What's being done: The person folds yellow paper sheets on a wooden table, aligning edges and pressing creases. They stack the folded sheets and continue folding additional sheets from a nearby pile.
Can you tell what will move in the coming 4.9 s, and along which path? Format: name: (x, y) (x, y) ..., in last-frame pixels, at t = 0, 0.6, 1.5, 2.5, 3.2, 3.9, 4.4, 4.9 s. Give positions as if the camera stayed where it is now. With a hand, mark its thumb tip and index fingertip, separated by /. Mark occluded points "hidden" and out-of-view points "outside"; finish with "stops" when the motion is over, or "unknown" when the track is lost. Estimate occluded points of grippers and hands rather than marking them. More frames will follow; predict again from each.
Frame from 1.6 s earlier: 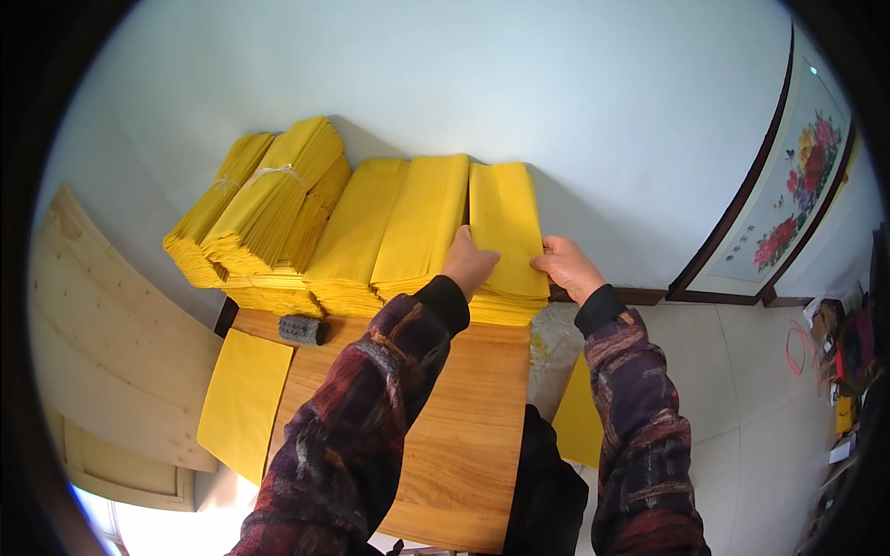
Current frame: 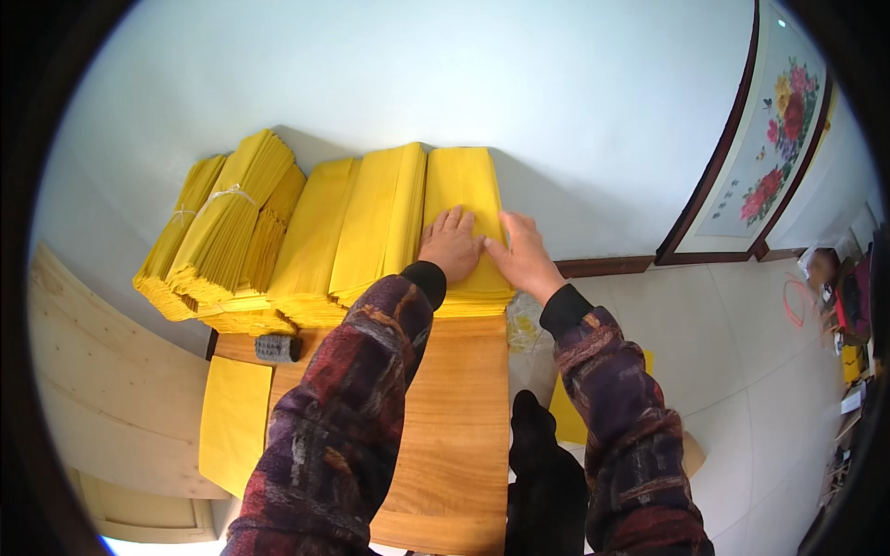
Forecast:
left hand: (477, 240)/(467, 213) (481, 244)/(468, 217) (408, 454)/(403, 419) (406, 460)/(401, 425) (409, 443)/(404, 415) (401, 500)/(390, 468) (406, 518)/(390, 487) (409, 519)/(392, 491)
right hand: (490, 242)/(500, 222) (484, 252)/(491, 230) (461, 186)/(465, 166) (448, 199)/(449, 179) (447, 258)/(453, 233) (443, 506)/(435, 484) stops

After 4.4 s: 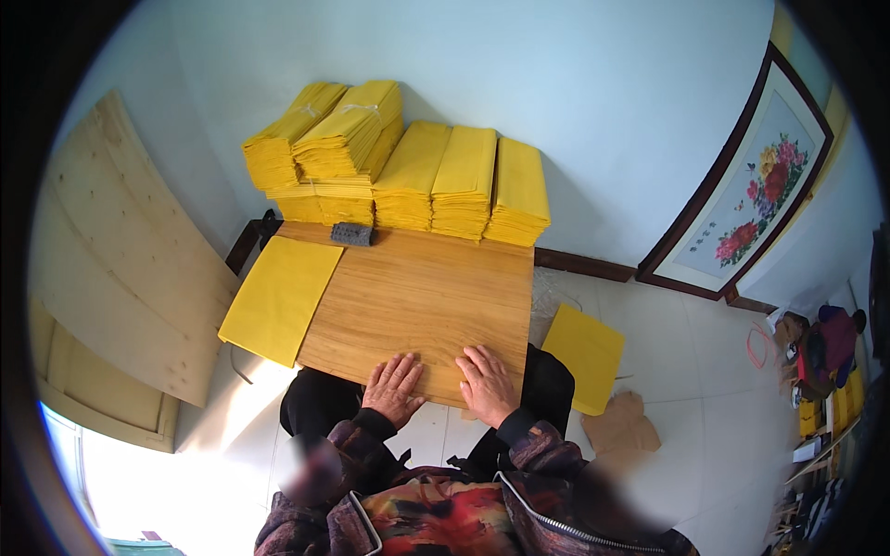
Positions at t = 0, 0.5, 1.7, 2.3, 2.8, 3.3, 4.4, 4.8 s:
left hand: (422, 401)/(419, 365) (425, 403)/(421, 368) (432, 404)/(424, 371) (434, 406)/(425, 372) (347, 368)/(328, 342) (289, 359)/(278, 334) (293, 352)/(296, 345) (296, 364)/(298, 352)
right hand: (464, 384)/(462, 359) (467, 385)/(464, 360) (474, 386)/(467, 359) (476, 388)/(471, 363) (484, 383)/(476, 358) (487, 380)/(477, 356) (458, 373)/(452, 352) (400, 304)/(393, 281)

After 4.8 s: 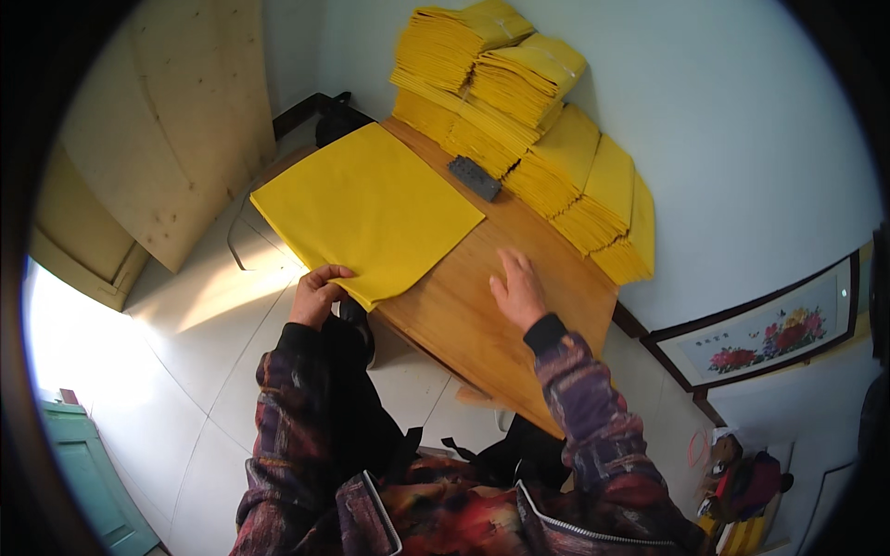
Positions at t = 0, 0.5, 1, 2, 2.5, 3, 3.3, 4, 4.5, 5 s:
left hand: (341, 289)/(350, 276) (343, 291)/(353, 280) (352, 278)/(359, 269) (355, 271)/(364, 272) (353, 267)/(362, 272) (341, 269)/(357, 271) (354, 267)/(362, 274) stops
right hand: (495, 279)/(500, 252) (491, 200)/(488, 190) (412, 269)/(413, 262) (395, 247)/(403, 250) (402, 297)/(399, 290) (402, 283)/(409, 278) (406, 284)/(398, 255) (406, 284)/(413, 277) (408, 287)/(402, 264) (409, 285)/(412, 281)

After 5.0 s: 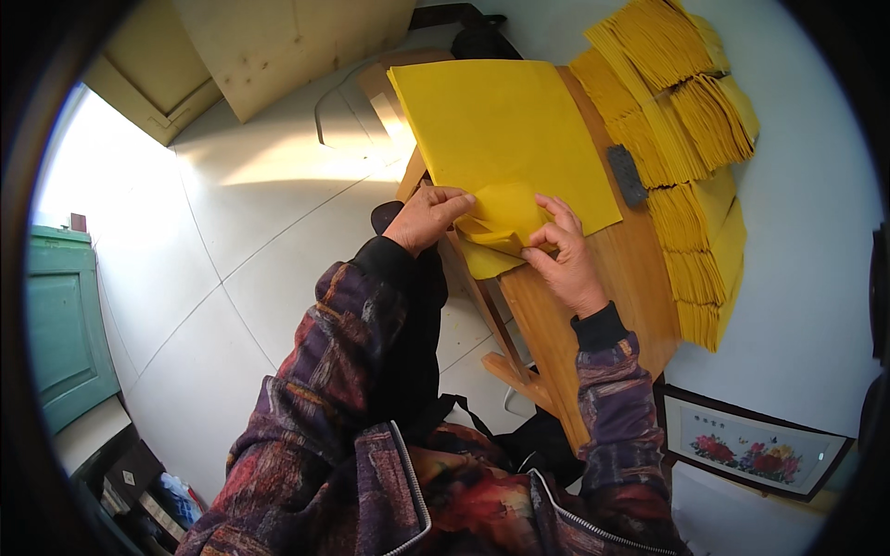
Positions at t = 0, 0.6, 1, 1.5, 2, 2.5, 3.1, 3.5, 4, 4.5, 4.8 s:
right hand: (528, 251)/(534, 249) (529, 254)/(541, 219) (523, 256)/(527, 252) (524, 248)/(533, 235) (523, 257)/(526, 253) (526, 248)/(537, 244) (521, 259)/(522, 249) (522, 249)/(531, 247) (523, 244)/(534, 241) (521, 255)/(522, 244) (521, 252)/(532, 251)

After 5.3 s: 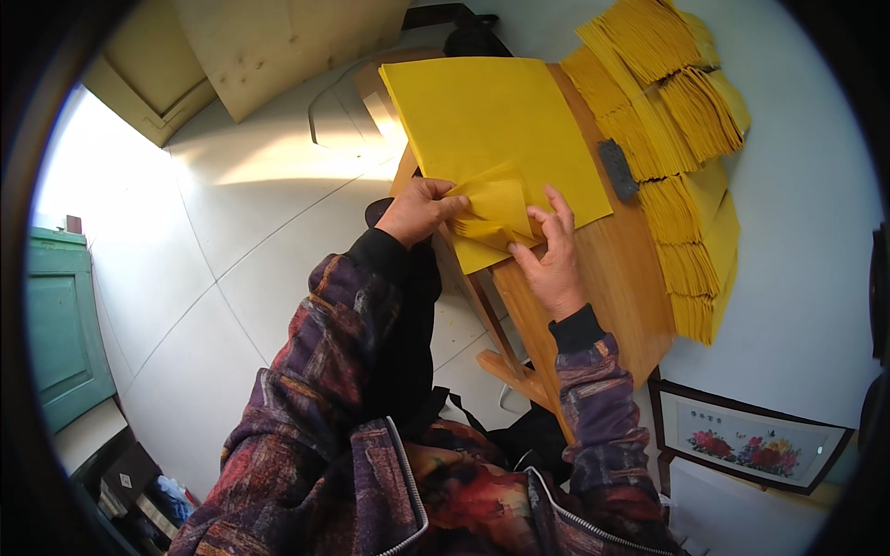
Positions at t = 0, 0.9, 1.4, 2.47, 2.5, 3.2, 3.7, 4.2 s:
right hand: (517, 245)/(526, 219) (511, 238)/(520, 237) (568, 223)/(571, 218) (505, 260)/(507, 241) (506, 259)/(507, 241) (516, 244)/(522, 240) (514, 241)/(523, 225) (517, 243)/(518, 237)

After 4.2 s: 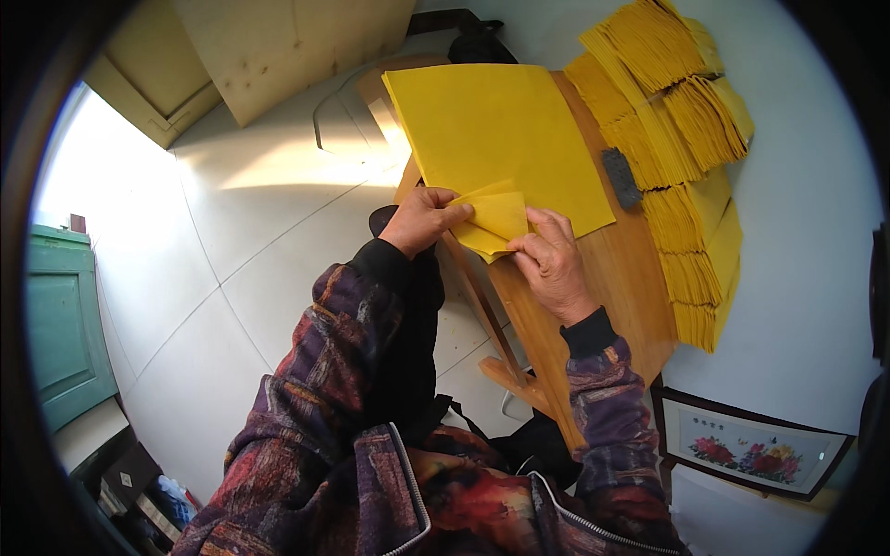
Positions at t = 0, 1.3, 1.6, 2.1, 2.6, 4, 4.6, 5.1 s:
right hand: (520, 252)/(521, 247) (518, 251)/(517, 247) (514, 256)/(518, 253) (517, 254)/(521, 249) (618, 205)/(624, 200) (516, 261)/(519, 258) (516, 245)/(527, 250) (518, 233)/(529, 241)

